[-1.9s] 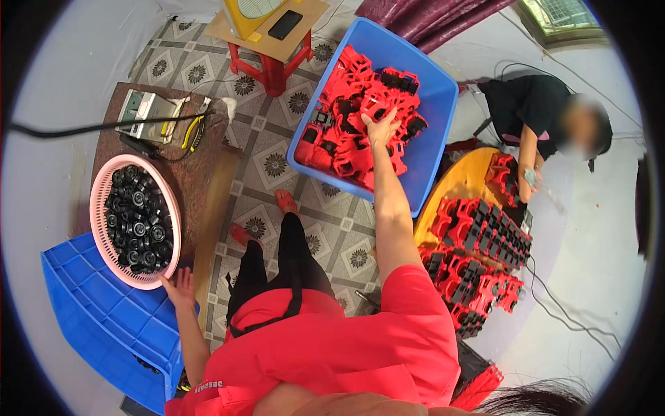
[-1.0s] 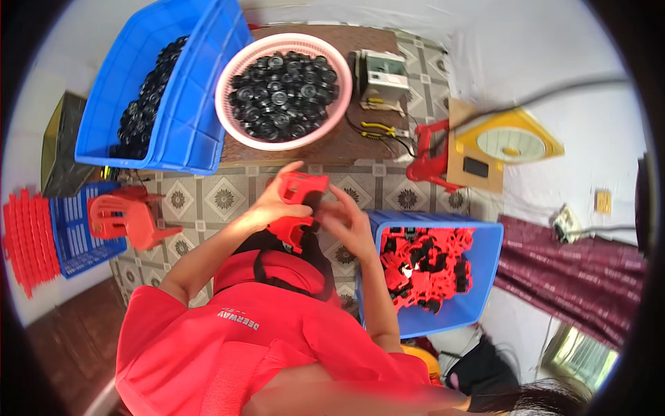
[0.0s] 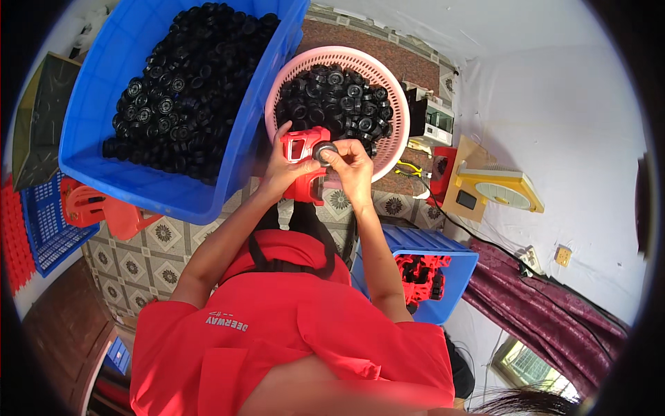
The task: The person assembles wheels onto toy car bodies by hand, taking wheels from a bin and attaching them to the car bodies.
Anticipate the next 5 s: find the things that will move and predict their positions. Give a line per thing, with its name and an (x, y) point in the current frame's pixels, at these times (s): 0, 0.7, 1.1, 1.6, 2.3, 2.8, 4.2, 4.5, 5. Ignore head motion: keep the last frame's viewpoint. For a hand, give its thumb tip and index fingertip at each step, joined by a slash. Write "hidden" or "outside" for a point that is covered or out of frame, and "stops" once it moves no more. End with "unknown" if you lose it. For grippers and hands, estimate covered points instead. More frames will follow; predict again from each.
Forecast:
red toy car body: (306, 164) (302, 168) (307, 134) (316, 159) (317, 165) (306, 186) (310, 181) (303, 176) (315, 130)
black toy wheel: (324, 153) (313, 147) (318, 112) (334, 146) (337, 168) (331, 170) hidden hidden hidden
black toy wheel: hidden hidden (346, 141) (338, 186) (347, 191) (328, 209) hidden hidden hidden
black toy wheel: hidden hidden hidden hidden hidden hidden (326, 170) (312, 155) (325, 106)
left hand: (317, 161)/(290, 124) (312, 152)/(283, 134) (319, 119)/(284, 104) (338, 179)/(283, 123) (339, 199)/(282, 133) (291, 178)/(298, 148) (325, 177)/(298, 152) (308, 159)/(283, 147) (323, 111)/(289, 100)
right hand: (324, 153)/(330, 148) (348, 101)/(362, 92) (352, 140)/(349, 124) (337, 175)/(328, 146) (344, 201)/(335, 152) (336, 82)/(346, 63) (325, 171)/(317, 145) (317, 98)/(311, 100) (356, 124)/(356, 117)

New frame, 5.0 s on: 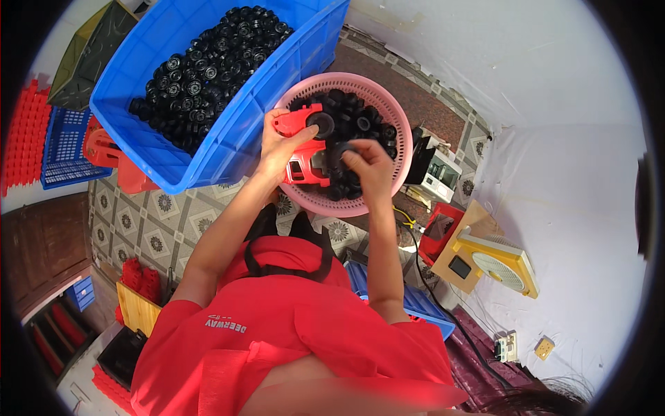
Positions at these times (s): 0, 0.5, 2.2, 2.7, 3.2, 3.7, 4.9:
red toy car body: hidden hidden hidden (372, 316) (292, 255) (268, 195) (288, 173)
black toy wheel: (344, 156) (320, 166) hidden hidden hidden hidden hidden
left hand: (315, 129)/(290, 112) (313, 120)/(282, 90) (182, 209)/(226, 184) (327, 316)/(339, 303) (296, 249)/(299, 210) (272, 169)/(285, 160) (299, 154)/(296, 137)
right hand: (345, 152)/(349, 145) (319, 163)/(331, 154) (365, 316)/(367, 321) (365, 319)/(367, 321) (308, 289)/(317, 273) (362, 166)/(374, 163) (344, 132)/(358, 120)

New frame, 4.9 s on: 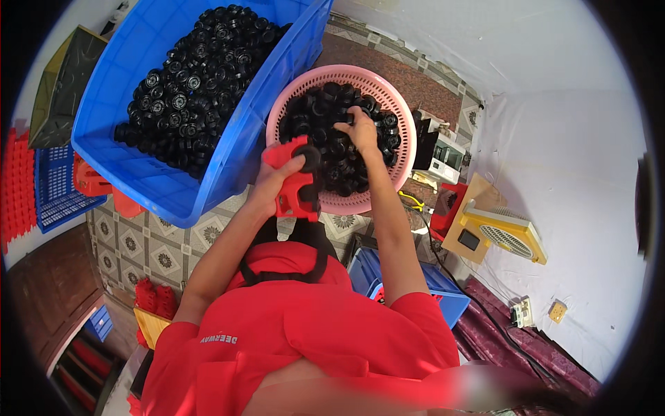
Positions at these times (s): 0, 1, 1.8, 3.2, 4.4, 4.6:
red toy car body: (293, 180) (314, 155) (292, 194) (302, 195) (303, 163) (311, 142)
black toy wheel: (306, 158) (334, 138) (318, 178) hidden hidden hidden
black toy wheel: hidden (331, 178) (313, 218) hidden hidden hidden
black toy wheel: hidden hidden hidden (321, 178) (314, 142) (322, 120)
left hand: (301, 160)/(293, 141) (327, 184)/(305, 141) (281, 185)/(291, 152) (314, 186)/(293, 159) (309, 148)/(287, 132) (318, 124)/(291, 112)
right hand: (337, 124)/(349, 109) (333, 176)/(338, 150) (361, 122)/(377, 124) (326, 180)/(328, 156) (349, 112)/(356, 101) (357, 130)/(364, 118)

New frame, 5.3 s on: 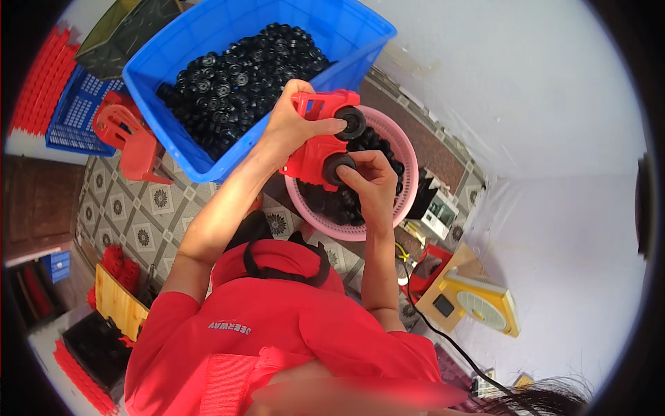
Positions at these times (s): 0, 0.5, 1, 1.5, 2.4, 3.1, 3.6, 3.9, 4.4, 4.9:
red toy car body: (320, 138) (215, 82) (100, 18) hidden hidden hidden hidden hidden hidden hidden
red toy car body: hidden hidden hidden hidden (352, 373) (289, 245) (293, 204) (295, 201) (301, 199) (305, 195)
black toy wheel: (349, 123) (233, 66) hidden hidden hidden hidden hidden hidden hidden hidden
black toy wheel: (339, 168) (232, 118) hidden hidden hidden hidden hidden hidden hidden hidden
black toy wheel: hidden hidden hidden hidden hidden hidden (358, 183) (314, 198) (317, 189) (323, 187)
left hand: (341, 125)/(314, 97) (216, 129)/(180, 54) (93, 18)/(100, 17) (134, 99)/(182, 87) (318, 351)/(332, 340) (282, 247)/(288, 202) (287, 186)/(294, 172) (298, 186)/(306, 168) (306, 196)/(299, 165) (319, 193)/(301, 159)
right hand: (339, 170)/(348, 158) (239, 121)/(269, 64) (206, 141)/(228, 115) (313, 272)/(318, 269) (347, 362)/(350, 382) (330, 240)/(330, 237) (356, 181)/(362, 174) (316, 195)/(321, 187) (317, 185)/(330, 169) (321, 180)/(333, 163)

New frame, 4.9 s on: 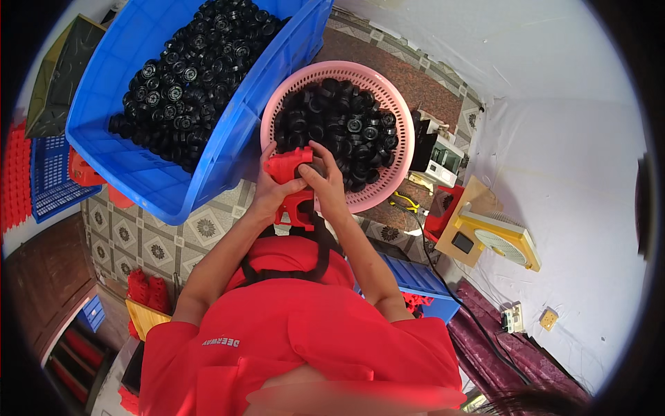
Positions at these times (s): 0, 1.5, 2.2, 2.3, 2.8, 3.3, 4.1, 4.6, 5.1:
red toy car body: (293, 185) (311, 150) (304, 165) (306, 167) (293, 206) (295, 170) (300, 191) (304, 146) (313, 135)
black toy wheel: (310, 171) (333, 133) (325, 151) (326, 155) (321, 194) hidden hidden hidden hidden
black toy wheel: hidden (328, 174) (320, 194) (321, 197) (302, 236) hidden hidden hidden hidden
black toy wheel: hidden hidden hidden hidden hidden (347, 143) (317, 178) (316, 123) (329, 112)
black toy wheel: hidden hidden hidden hidden hidden hidden hidden (370, 118) (340, 156)
left hand: (307, 182)/(279, 144) (327, 140)/(289, 104) (319, 194)/(285, 125) (320, 195)/(286, 123) (279, 199)/(304, 169) (303, 154)/(285, 132) (316, 182)/(296, 155) (312, 122)/(286, 112) (328, 115)/(293, 101)
right hand: (305, 166)/(315, 140) (327, 174)/(333, 163) (319, 187)/(322, 152) (319, 192)/(323, 151) (365, 117)/(371, 107) (353, 147)/(354, 129) (328, 167)/(323, 143) (363, 126)/(371, 121) (355, 170)/(354, 162)

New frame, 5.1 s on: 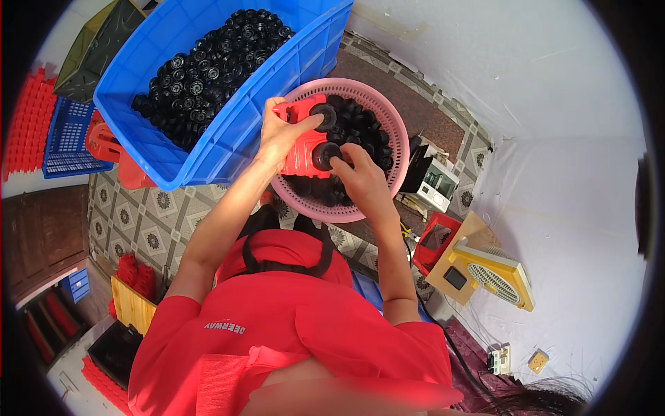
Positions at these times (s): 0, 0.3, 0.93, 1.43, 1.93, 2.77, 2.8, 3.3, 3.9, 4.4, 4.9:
red toy car body: (306, 136) (292, 123) (148, 86) (61, 42) hidden hidden hidden hidden hidden hidden hidden
red toy car body: hidden hidden hidden hidden hidden (369, 343) (369, 343) (304, 290) (273, 189) (273, 186) (297, 182)
black toy wheel: (323, 116) (311, 99) (161, 89) hidden hidden hidden hidden hidden hidden hidden hidden
black toy wheel: (326, 156) (314, 144) hidden hidden hidden hidden hidden hidden hidden hidden hidden
black toy wheel: hidden hidden hidden hidden hidden hidden hidden hidden (359, 167) (292, 188) (316, 178)
left hand: (321, 118)/(293, 104) (305, 100)/(276, 88) (147, 139)/(138, 67) unknown
right hand: (339, 172)/(339, 163) (324, 151)/(330, 136) (155, 128)/(188, 57) (145, 151)/(162, 124) (315, 258)/(322, 255) (362, 340)/(369, 351) (356, 341)/(365, 352) (329, 305)/(343, 287) (356, 166)/(367, 161) (294, 185)/(300, 181) (315, 177)/(324, 173)

